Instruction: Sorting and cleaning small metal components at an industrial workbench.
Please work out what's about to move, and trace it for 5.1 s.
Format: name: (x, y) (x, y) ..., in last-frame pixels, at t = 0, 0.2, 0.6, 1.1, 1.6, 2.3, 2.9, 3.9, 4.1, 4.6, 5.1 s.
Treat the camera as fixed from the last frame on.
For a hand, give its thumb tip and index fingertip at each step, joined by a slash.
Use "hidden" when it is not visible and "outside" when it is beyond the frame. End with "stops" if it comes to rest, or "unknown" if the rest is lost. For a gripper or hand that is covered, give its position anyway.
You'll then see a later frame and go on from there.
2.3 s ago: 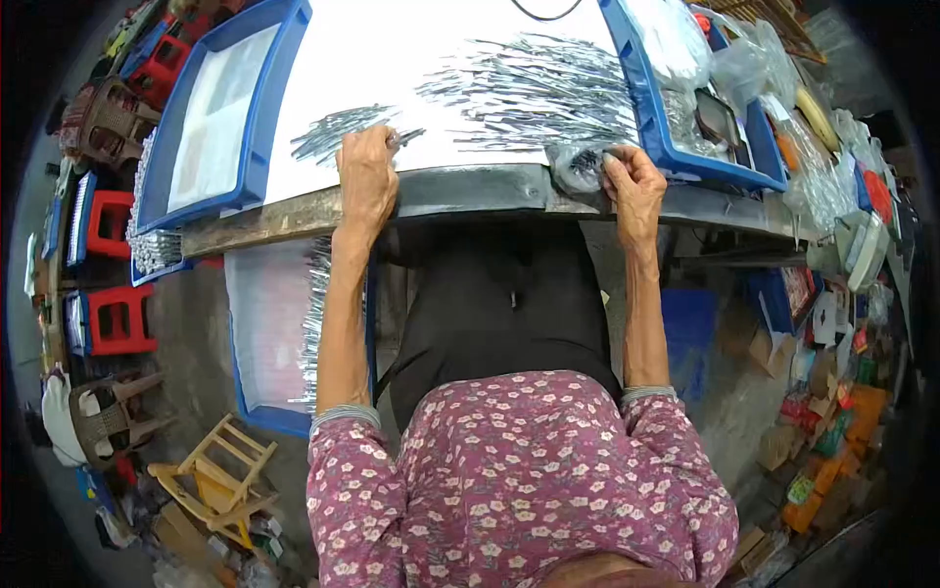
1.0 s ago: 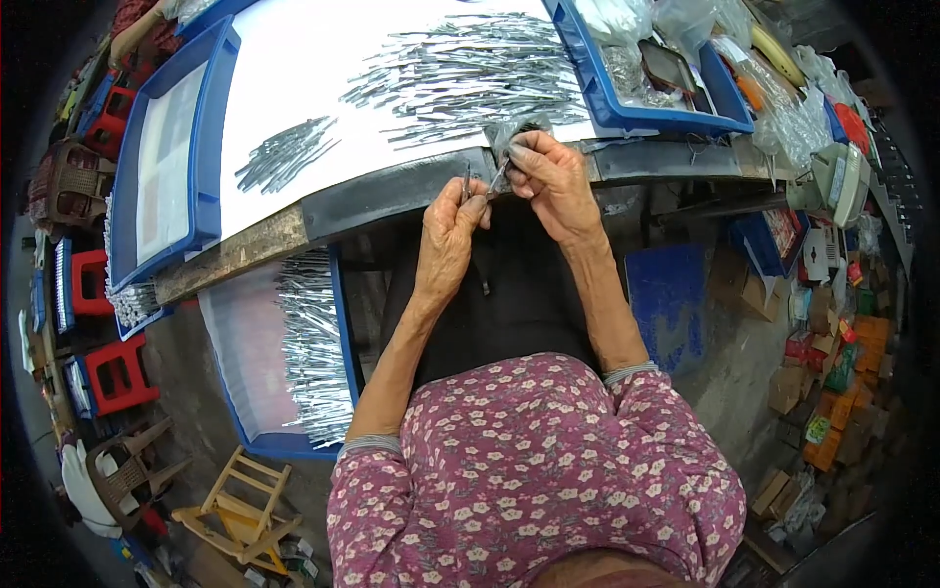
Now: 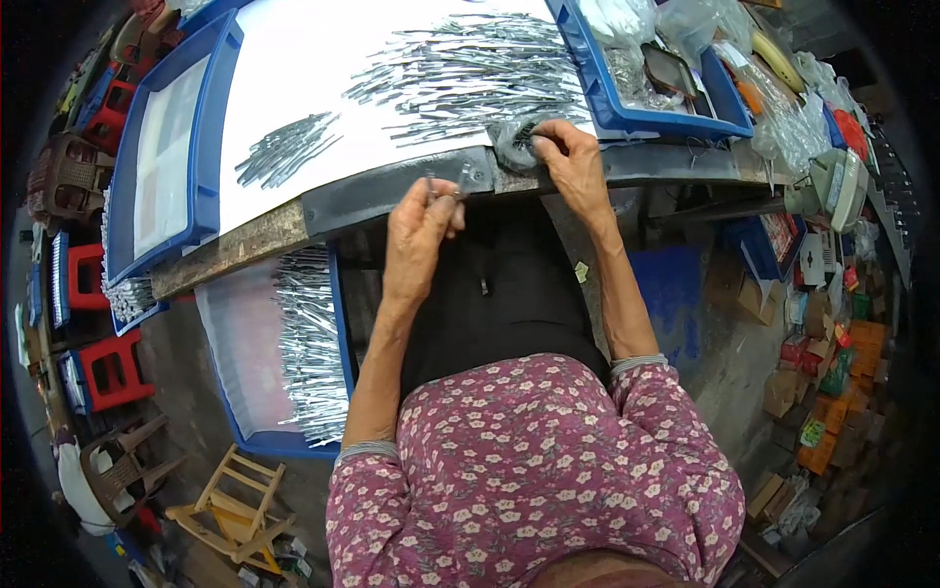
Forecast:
bunch of thin silver rods: (444, 193) (362, 201) (285, 187) (311, 151) (329, 142) (480, 189) (476, 196) (492, 214) (493, 215) (471, 207) (318, 197)
left hand: (452, 195)/(459, 194) (368, 195)/(377, 193) (293, 193)/(288, 187) (316, 157)/(307, 144) (327, 156)/(320, 153) (497, 182)/(500, 167) (507, 205)/(500, 190) (508, 234)/(502, 223) (507, 235)/(500, 225) (492, 216)/(489, 206) (334, 183)/(343, 189)
right hand: (540, 137)/(538, 135) (520, 140)/(524, 133) (528, 137)/(532, 138) (557, 135)/(555, 136) (556, 121)/(550, 128) (545, 134)/(541, 128) (533, 136)/(525, 136) (540, 174)/(535, 177) (532, 184)/(532, 184) (536, 135)/(537, 133) (530, 133)/(534, 134)

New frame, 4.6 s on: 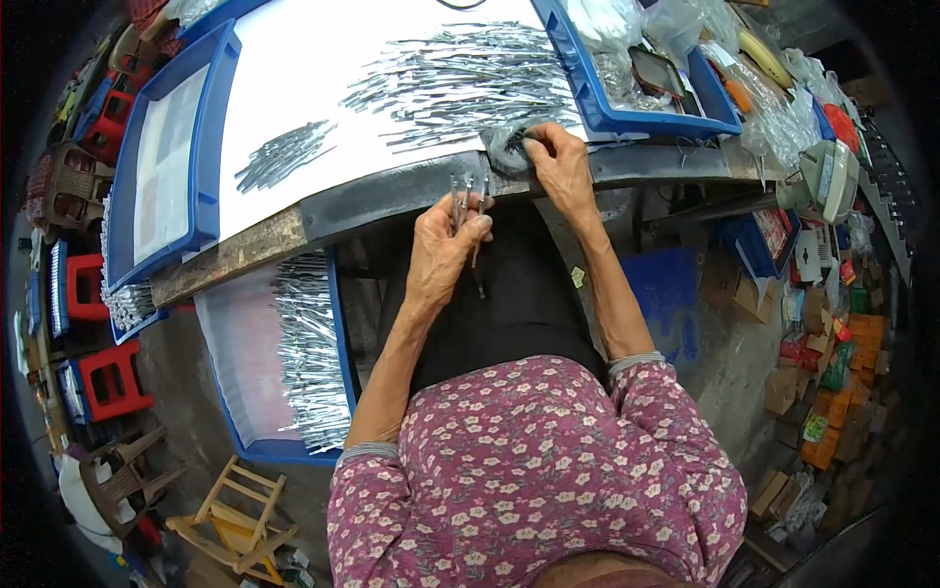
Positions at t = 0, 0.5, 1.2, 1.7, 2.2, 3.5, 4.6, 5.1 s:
bunch of thin silver rods: (467, 210) (318, 202) (300, 154) (302, 155) (315, 142) (469, 216) (478, 233) (450, 268)
left hand: (488, 218)/(484, 209) (333, 188)/(342, 195) (303, 162)/(296, 159) (312, 166)/(298, 155) (324, 150)/(315, 148) (487, 215)/(493, 209) (498, 235)/(506, 230) (460, 257)/(471, 261)
right hand: (529, 139)/(530, 138) (523, 137)/(527, 139) (544, 130)/(542, 135) (543, 130)/(543, 137) (553, 130)/(552, 132) (517, 151)/(510, 153) (523, 174)/(519, 176) (524, 145)/(520, 134)

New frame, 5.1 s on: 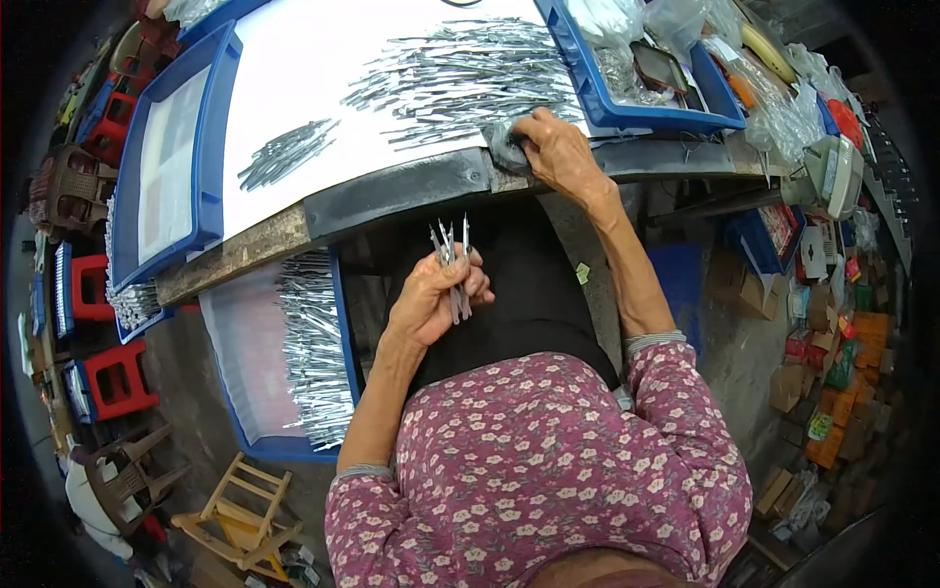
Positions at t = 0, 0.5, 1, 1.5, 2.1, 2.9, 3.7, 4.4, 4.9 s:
bunch of thin silver rods: (454, 265) (438, 202) (449, 33) hidden hidden hidden hidden hidden hidden
bunch of thin silver rods: hidden hidden hidden hidden hidden (328, 137) (488, 194) (484, 206) (394, 175)
left hand: (464, 254)/(475, 258) (459, 201)/(465, 203) (443, 55)/(451, 39) (448, 54)/(461, 39) (329, 155)/(328, 135) (328, 151)/(327, 144) (491, 203)/(492, 193) (486, 217)/(487, 211) (393, 188)/(394, 176)
right hand: (528, 142)/(524, 131) (531, 148)/(527, 135) (533, 145)/(532, 137) (541, 140)/(533, 129) (541, 133)/(541, 128) (557, 129)/(554, 128) (514, 152)/(509, 152) (502, 179)/(500, 180) (536, 134)/(536, 129)

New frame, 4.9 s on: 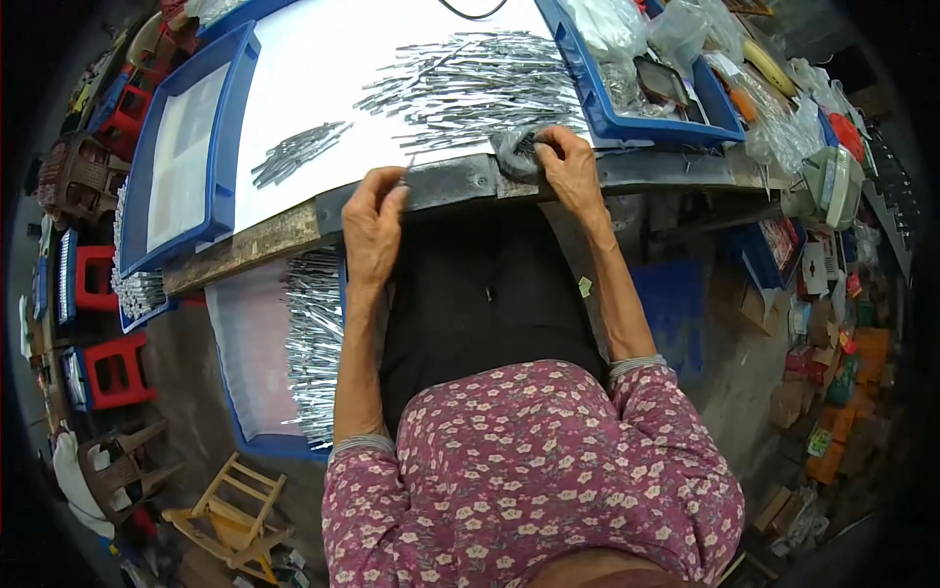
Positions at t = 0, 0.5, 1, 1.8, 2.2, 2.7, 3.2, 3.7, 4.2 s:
bunch of thin silver rods: (402, 178) (321, 155) (329, 151) (332, 157) (414, 169) (484, 216) (484, 220) (491, 237) (384, 215)
left hand: (401, 190)/(402, 178) (323, 163)/(317, 153) (327, 158)/(319, 147) (328, 163)/(322, 158) (427, 171)/(428, 163) (496, 210)/(501, 207) (496, 216)/(504, 216) (506, 231)/(512, 231) (387, 204)/(395, 199)
right hand: (540, 143)/(540, 138) (533, 142)/(538, 141) (539, 136)/(540, 137) (557, 141)/(556, 139) (530, 146)/(527, 137) (525, 151)/(519, 151) (521, 157)/(515, 155) (525, 188)/(521, 187) (530, 146)/(533, 137)

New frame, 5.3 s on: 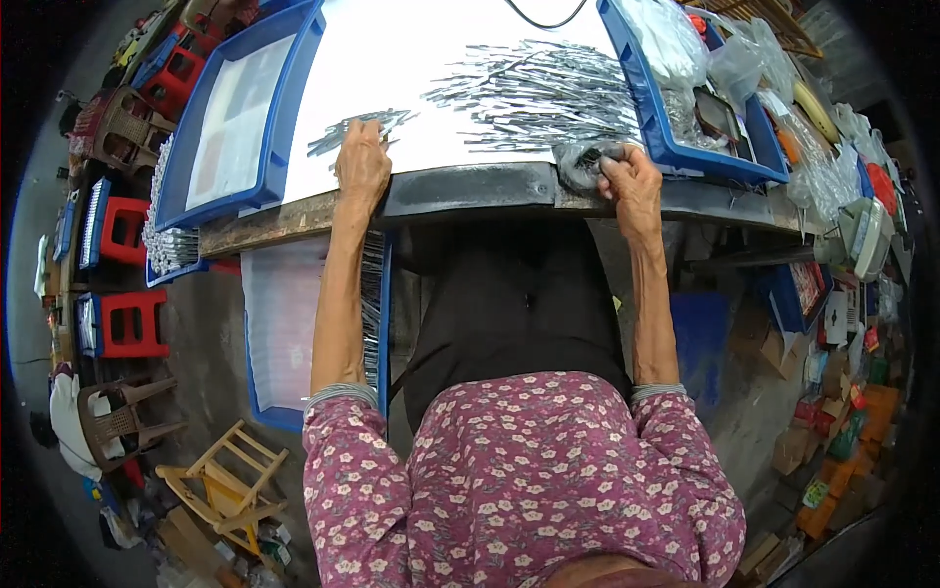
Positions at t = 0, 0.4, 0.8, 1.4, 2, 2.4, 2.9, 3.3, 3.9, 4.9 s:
bunch of thin silver rods: (382, 135) (386, 141) (399, 140) (542, 226) (543, 234) (539, 236) (543, 243) (532, 233) (476, 177) hidden
left hand: (382, 140)/(378, 135) (390, 150)/(381, 140) (396, 143)/(390, 140) (558, 221)/(558, 213) (559, 236)/(566, 227) (554, 238)/(556, 233) (558, 252)/(558, 247) (545, 236)/(552, 233) (487, 158)/(497, 160) (520, 77)/(537, 60)
right hand: (607, 157)/(606, 154) (593, 170)/(594, 155) (594, 170)/(587, 162) (592, 172)/(583, 172) (590, 176)/(578, 180) (581, 182)/(572, 188) (582, 210)/(575, 216) (601, 157)/(599, 157) (589, 162)/(593, 155) (609, 176)/(609, 176)

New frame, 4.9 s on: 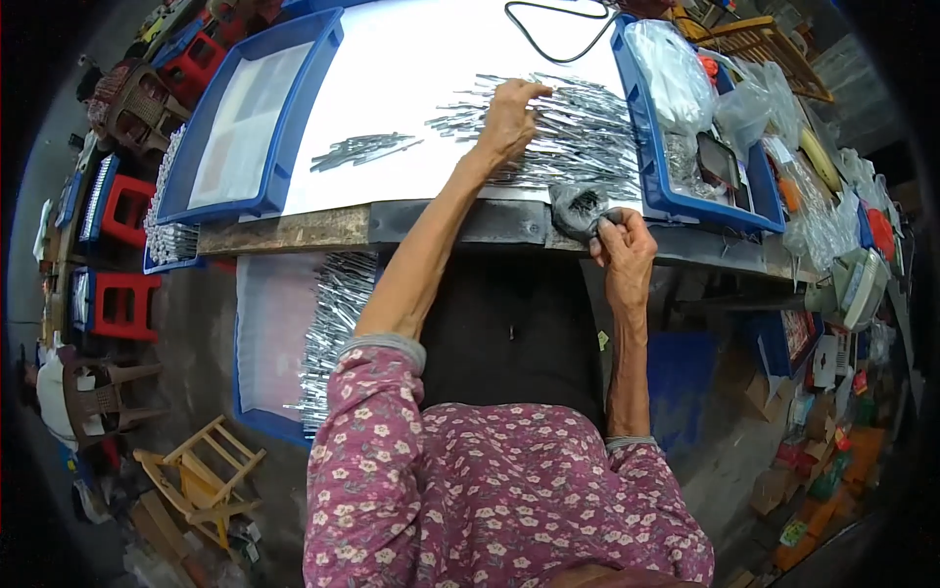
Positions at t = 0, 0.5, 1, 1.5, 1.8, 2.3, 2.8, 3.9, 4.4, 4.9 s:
single thin silver rod: hidden hidden hidden hidden (446, 129) (538, 204) (548, 223) (564, 254) (566, 263) (562, 263)
left hand: (527, 111)/(546, 95) (387, 149)/(387, 133) (400, 169)/(403, 155) (430, 168)/(428, 160) (448, 141)/(449, 134) (537, 218)/(544, 207) (545, 235)/(549, 226) (555, 267)/(559, 262) stops
right hand: (604, 219)/(604, 219) (581, 224)/(582, 221) (576, 229)/(574, 225) (577, 232)/(580, 224) (573, 233)/(576, 219) (578, 231)/(580, 213) (582, 212)/(578, 206) (581, 229)/(575, 232) (586, 239)/(578, 244) (583, 243)/(575, 246)

